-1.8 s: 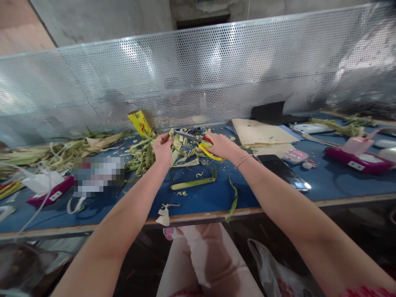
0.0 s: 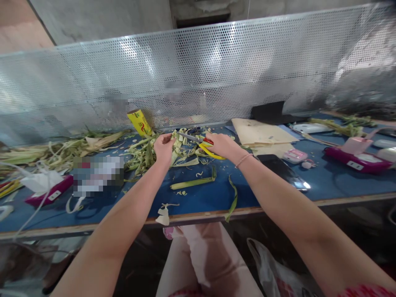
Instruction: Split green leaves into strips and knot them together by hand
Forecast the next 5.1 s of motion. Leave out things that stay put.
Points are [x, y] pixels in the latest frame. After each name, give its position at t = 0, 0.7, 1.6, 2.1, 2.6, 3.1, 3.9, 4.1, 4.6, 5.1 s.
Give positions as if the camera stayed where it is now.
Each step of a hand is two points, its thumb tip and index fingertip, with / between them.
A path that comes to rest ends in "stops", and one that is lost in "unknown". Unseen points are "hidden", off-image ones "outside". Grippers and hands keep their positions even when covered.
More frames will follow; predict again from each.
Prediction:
red and yellow handled scissors: [202, 144] [210, 155] [212, 158] stops
thin knotted leaf strip: [174, 135] [178, 139] [179, 137] [192, 140] stops
left hand: [176, 138]/[172, 135] [181, 137]/[176, 136] [181, 133]/[176, 134] [195, 143]/[189, 139] [193, 141]/[192, 137] [193, 141]/[189, 140] [196, 142]/[191, 140] [194, 141]/[190, 140] stops
right hand: [202, 147]/[208, 144] [209, 147]/[210, 142] [195, 153]/[193, 154] [195, 140]/[193, 141] [197, 138]/[195, 140] stops

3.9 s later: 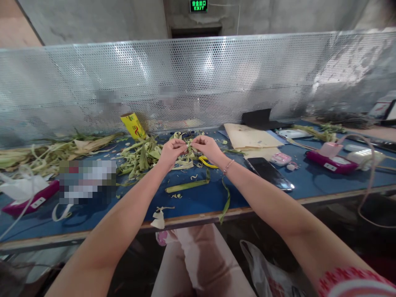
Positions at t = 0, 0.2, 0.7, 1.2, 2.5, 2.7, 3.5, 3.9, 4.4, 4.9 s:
thin knotted leaf strip: [189, 144] [189, 145] [189, 144] [189, 144] [181, 145] [180, 144] [186, 144] [184, 144] [176, 143] [168, 133]
left hand: [191, 147]/[186, 145] [189, 145]/[185, 144] [189, 146]/[186, 143] [188, 144]/[184, 142] [186, 142]/[183, 145] [182, 141]/[180, 144] [189, 149]/[186, 148] [188, 146]/[184, 148] [180, 142]/[177, 146] [170, 141]/[169, 141]
right hand: [191, 145]/[192, 145] [191, 144]/[192, 144] [192, 144]/[192, 145] [192, 144]/[192, 144] [186, 156]/[188, 158] [185, 157]/[188, 161] [190, 150]/[191, 155] [189, 152]/[191, 158] [186, 156]/[187, 161] [203, 163]/[194, 162]

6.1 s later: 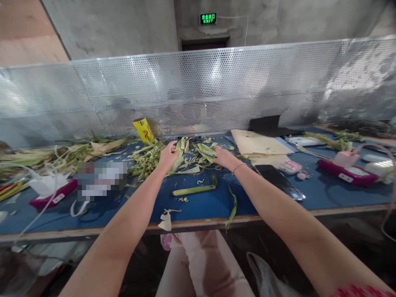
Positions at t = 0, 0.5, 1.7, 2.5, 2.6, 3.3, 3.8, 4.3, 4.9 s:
wide pale green leaf: [207, 150] [209, 150] [211, 135] [201, 168] [200, 169] [200, 163] stops
left hand: [177, 150]/[177, 142] [180, 158]/[181, 152] [164, 136]/[164, 133] [200, 153]/[196, 151] [199, 154]/[196, 150] [197, 153]/[196, 154] stops
right hand: [215, 160]/[215, 151] [221, 154]/[218, 151] [218, 134]/[218, 135] [203, 153]/[209, 156] [203, 153]/[208, 156] [199, 150]/[198, 149] [199, 149]/[198, 150] [199, 152]/[198, 152] [199, 152]/[196, 155]

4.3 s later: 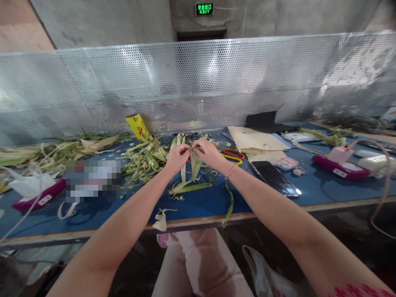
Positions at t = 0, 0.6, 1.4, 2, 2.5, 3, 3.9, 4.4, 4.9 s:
wide pale green leaf: [196, 162] [196, 163] [195, 162] [196, 160] [193, 160] [193, 158] [194, 159] [223, 129] [197, 154]
left hand: [191, 151]/[193, 153] [191, 150]/[193, 151] [191, 148]/[190, 150] [192, 147]/[191, 151] [189, 145]/[187, 149] [187, 141]/[188, 147] [187, 145]/[190, 149] [142, 143]/[145, 142] [180, 139]/[182, 141]
right hand: [195, 149]/[193, 150] [195, 149]/[192, 152] [196, 148]/[193, 147] [195, 146]/[194, 148] [195, 145]/[193, 147] [195, 145]/[194, 142] [197, 144]/[196, 145] [236, 126]/[234, 127] [199, 138]/[199, 139]

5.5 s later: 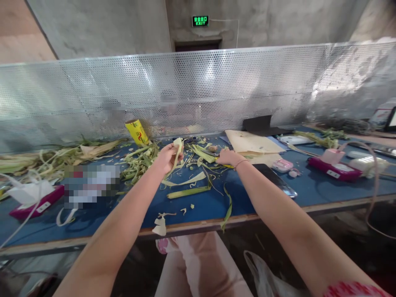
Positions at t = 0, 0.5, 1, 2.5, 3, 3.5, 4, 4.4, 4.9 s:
red and yellow handled scissors: [224, 160] [221, 156] [204, 152] [206, 161] stops
wide pale green leaf: [178, 148] [173, 150] [172, 152] [178, 161] [179, 163] [179, 163] [179, 163] [178, 162] [176, 159]
left hand: [180, 147]/[179, 146] [171, 146]/[170, 151] [168, 151]/[169, 153] [176, 159]/[176, 161] [176, 159]/[177, 163] [177, 160]/[178, 164] [177, 160]/[177, 163] [175, 159]/[176, 162] [174, 158]/[174, 159]
right hand: [217, 159]/[218, 154] [223, 158]/[224, 157] [204, 160]/[210, 152] [206, 168]/[213, 166] [207, 168]/[210, 166] [207, 169]/[212, 166] [208, 169]/[212, 166] [208, 169]/[214, 167] [205, 167]/[212, 166]

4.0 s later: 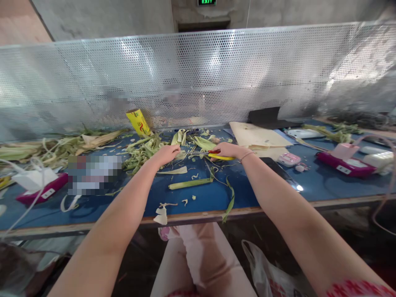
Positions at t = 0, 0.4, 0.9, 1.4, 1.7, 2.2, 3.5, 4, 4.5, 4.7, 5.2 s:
wide pale green leaf: [181, 154] [179, 154] [178, 151] [179, 152] [181, 153] [181, 154] [179, 151] [180, 151] [180, 152] [180, 152] [173, 145]
left hand: [178, 151]/[179, 155] [176, 151]/[177, 154] [176, 149]/[175, 151] [177, 150]/[177, 153] [178, 151]/[179, 153] [178, 151]/[179, 155] [177, 148]/[176, 151] [179, 148]/[178, 150] [178, 149]/[179, 151] [179, 149]/[179, 151] [170, 143]/[170, 145]

